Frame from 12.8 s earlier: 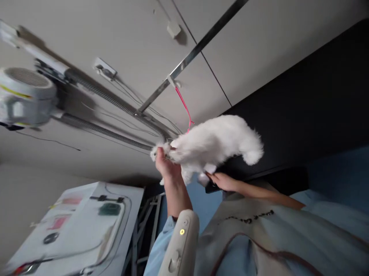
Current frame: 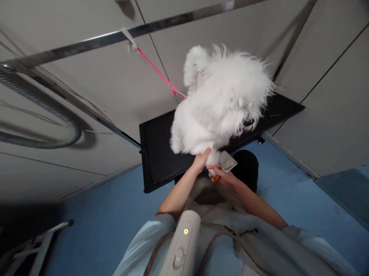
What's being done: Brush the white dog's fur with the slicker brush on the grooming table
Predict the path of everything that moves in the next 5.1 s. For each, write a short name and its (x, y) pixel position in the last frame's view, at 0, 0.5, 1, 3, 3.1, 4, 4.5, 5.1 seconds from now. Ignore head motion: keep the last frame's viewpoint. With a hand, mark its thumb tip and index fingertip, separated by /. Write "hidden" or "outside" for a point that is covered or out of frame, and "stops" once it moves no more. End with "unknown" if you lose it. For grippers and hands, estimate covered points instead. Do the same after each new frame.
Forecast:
slicker brush with wooden handle: (225, 165) (234, 174) (240, 184) (235, 138) (217, 156) (196, 145) (203, 94) (235, 120)
fluffy white dog: (209, 107) (229, 119) (225, 114) (228, 111) (228, 110) (224, 109) (223, 121) (219, 111)
left hand: (211, 145)/(210, 148) (223, 166)/(226, 171) (218, 166)/(214, 163) (207, 171)/(215, 162) unknown
right hand: (213, 165)/(213, 168) (219, 178)/(222, 182) (243, 205)/(240, 191) (229, 147)/(231, 145) (226, 148)/(226, 146) (198, 137)/(201, 135) (198, 110)/(203, 106) (226, 128)/(228, 128)

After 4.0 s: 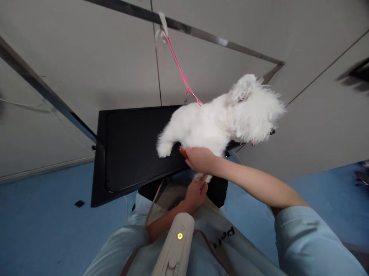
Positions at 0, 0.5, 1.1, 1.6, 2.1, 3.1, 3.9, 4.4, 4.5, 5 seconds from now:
slicker brush with wooden handle: (184, 153) (203, 107) (225, 136) (217, 151) (200, 158) (236, 137) (205, 142) (186, 154) (191, 137) (190, 133)
fluffy white dog: (212, 124) (208, 134) (206, 124) (210, 120) (210, 122) (197, 125) (201, 120) (206, 118) (207, 119) (216, 117)
left hand: (203, 183)/(208, 174) (204, 186)/(210, 180) (195, 175)/(194, 169) (175, 160)/(195, 170) (177, 159)/(186, 172) (167, 174)/(161, 186) (165, 163)/(168, 165) (161, 151)/(164, 157) (155, 147)/(161, 152) (163, 132)/(166, 138)
right hand: (188, 145)/(190, 143) (196, 119)/(199, 116) (217, 141)/(217, 142) (221, 155)/(220, 156) (212, 152)/(211, 153) (231, 139)/(230, 139) (229, 140)/(227, 141) (184, 163)/(178, 163) (194, 151)/(186, 149) (191, 147)/(187, 137)

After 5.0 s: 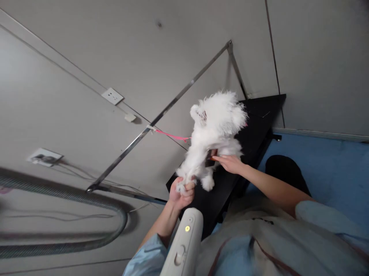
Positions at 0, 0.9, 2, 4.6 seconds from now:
slicker brush with wooden handle: (212, 157) (211, 166) (203, 165) (225, 173)
fluffy white dog: (210, 138) (219, 143) (217, 142) (217, 136)
left hand: (185, 180)/(191, 181) (189, 163)/(192, 164) (181, 154)/(185, 155) (194, 152)/(198, 154)
right hand: (221, 167)/(212, 161) (218, 172)/(212, 164) (213, 166)/(207, 161) (225, 165)/(225, 171)

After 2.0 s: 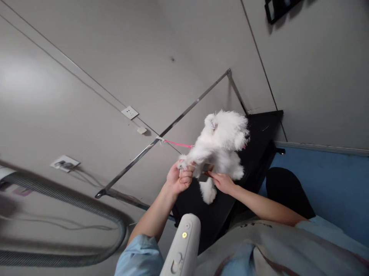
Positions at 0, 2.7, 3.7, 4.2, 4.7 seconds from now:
slicker brush with wooden handle: (206, 173) (228, 183) (255, 195) (253, 179) (197, 167)
fluffy white dog: (218, 150) (218, 144) (202, 150) (204, 172) (186, 190)
left hand: (185, 160)/(189, 161) (197, 159)/(201, 160) (210, 176)/(207, 170) (208, 171)/(207, 171) (181, 203)/(183, 208)
right hand: (216, 175)/(210, 169) (228, 174)/(228, 181) (257, 201)/(260, 211) (253, 181)/(258, 188) (200, 164)/(203, 165)

